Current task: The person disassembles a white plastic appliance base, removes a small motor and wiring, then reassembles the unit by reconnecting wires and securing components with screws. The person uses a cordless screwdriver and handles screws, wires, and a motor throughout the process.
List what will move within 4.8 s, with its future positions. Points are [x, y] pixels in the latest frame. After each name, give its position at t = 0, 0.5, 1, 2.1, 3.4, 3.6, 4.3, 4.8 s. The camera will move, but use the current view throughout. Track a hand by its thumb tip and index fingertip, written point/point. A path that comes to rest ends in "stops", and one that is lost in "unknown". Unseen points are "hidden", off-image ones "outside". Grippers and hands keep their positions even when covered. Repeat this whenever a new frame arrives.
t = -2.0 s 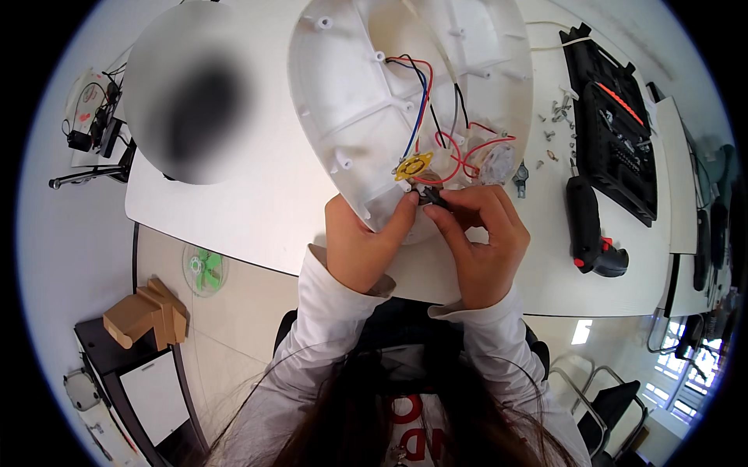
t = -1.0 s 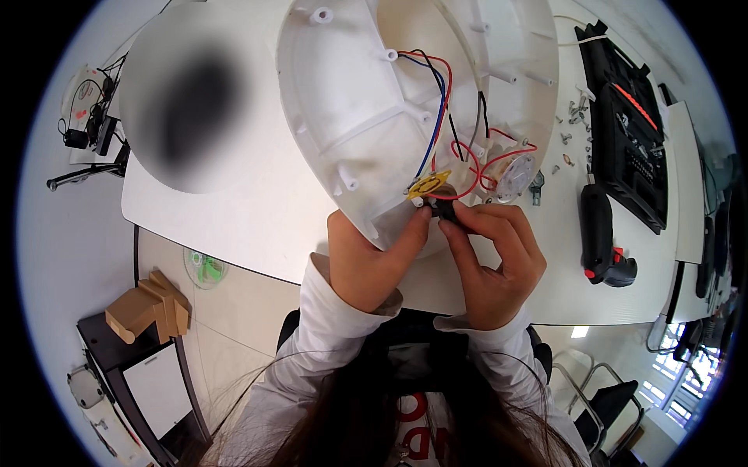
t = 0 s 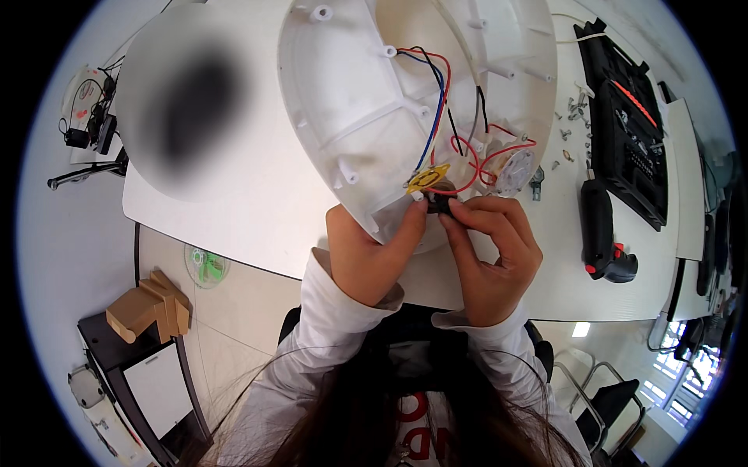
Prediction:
white plastic appliance base: [417, 99] [415, 101] [420, 102] [460, 92] [465, 100] [452, 95] [430, 92] [432, 92]
small black round motor: [441, 200] [437, 199] [438, 200] [461, 192] [461, 186] [453, 193] [447, 200] [446, 198]
left hand: [422, 203]/[418, 179] [426, 212]/[413, 179] [425, 207]/[412, 173] [440, 199]/[438, 180] [443, 196]/[440, 182] [437, 200]/[435, 179] [432, 203]/[430, 185] [431, 202]/[419, 179]
right hand: [450, 221]/[460, 204] [452, 214]/[460, 204] [453, 218]/[462, 208] [461, 212]/[478, 219] [458, 203]/[467, 214] [450, 208]/[465, 217] [445, 222]/[461, 192] [469, 226]/[484, 201]

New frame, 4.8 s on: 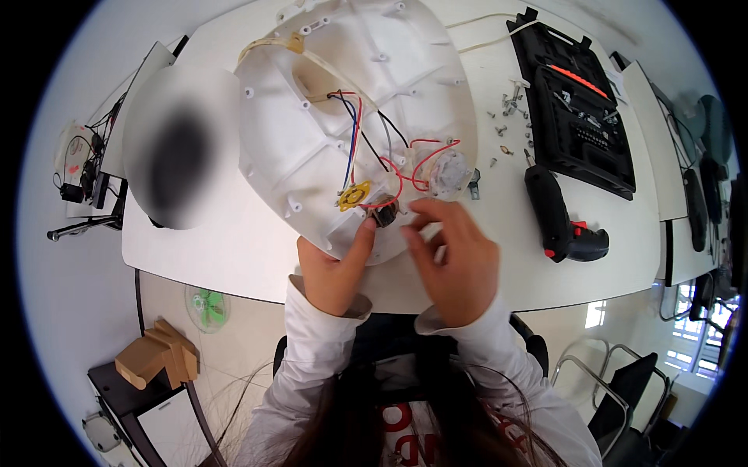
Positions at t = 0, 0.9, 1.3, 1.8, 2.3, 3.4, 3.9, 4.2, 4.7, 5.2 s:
white plastic appliance base: [356, 124] [308, 120] [319, 122] [319, 122] [326, 122] [268, 134] [289, 122] [294, 126] [325, 126] [336, 120]
small black round motor: [385, 214] [313, 203] [322, 204] [323, 204] [326, 204] [264, 221] [281, 221] [292, 221] [314, 220] [326, 215]
left hand: [371, 219]/[359, 201] [295, 203]/[281, 185] [306, 205]/[285, 184] [306, 209]/[286, 186] [312, 207]/[292, 185] [239, 219]/[238, 205] [273, 219]/[271, 206] [275, 218]/[275, 204] [301, 220]/[291, 206] [306, 221]/[310, 207]
right hand: [410, 234]/[417, 209] [493, 189]/[506, 161] [482, 198]/[489, 174] [509, 173]/[505, 150] [505, 169]/[506, 163] [468, 218]/[461, 197] [310, 241]/[293, 216] [317, 233]/[307, 217] [336, 232]/[330, 217] [338, 227]/[342, 213]

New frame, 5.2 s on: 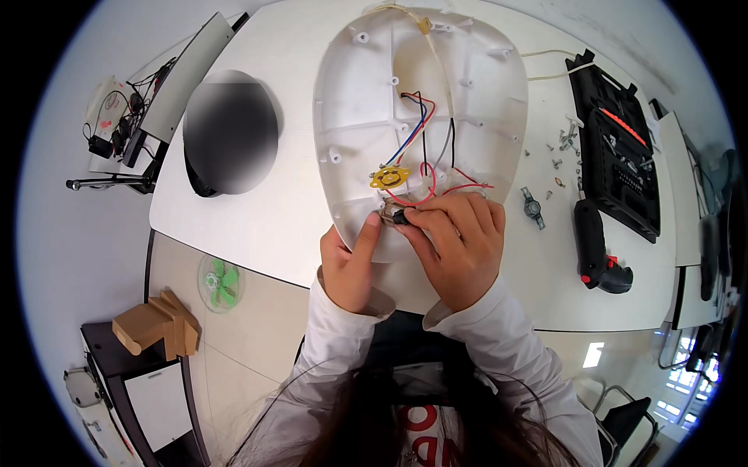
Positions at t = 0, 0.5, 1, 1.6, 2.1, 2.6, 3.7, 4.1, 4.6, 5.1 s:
white plastic appliance base: [421, 126] [417, 127] [391, 129] [418, 130] stops
small black round motor: [399, 215] [396, 216] [381, 218] [401, 220] stops
left hand: [377, 218]/[377, 205] [380, 226]/[377, 200] [367, 228]/[353, 198] [388, 231]/[378, 198] [403, 235]/[391, 200] [404, 232]/[392, 203] [402, 232]/[391, 204] [400, 232]/[388, 204] [397, 232]/[386, 204] [403, 238]/[388, 203]
right hand: [409, 229]/[419, 216] [407, 228]/[415, 219] [563, 232]/[573, 216] [604, 221]/[607, 216] [605, 226]/[607, 215] [460, 231]/[458, 219] [443, 231]/[437, 219] [436, 234]/[430, 218] [440, 235]/[436, 221] [536, 223]/[538, 197]

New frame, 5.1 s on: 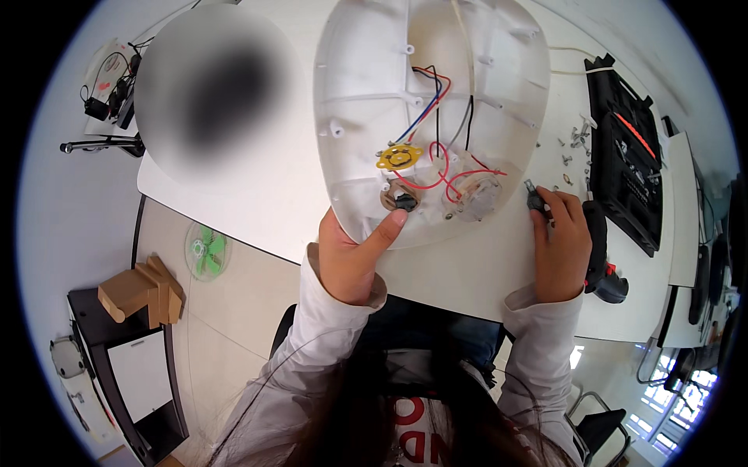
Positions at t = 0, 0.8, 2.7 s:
gray metal mounting bracket: [536, 201] [412, 207] [411, 197]
left hand: [401, 216]/[388, 178] [380, 209]/[397, 191] [413, 198]/[401, 179]
right hand: [539, 216]/[544, 190] [424, 228]/[432, 197] [435, 223]/[458, 191]

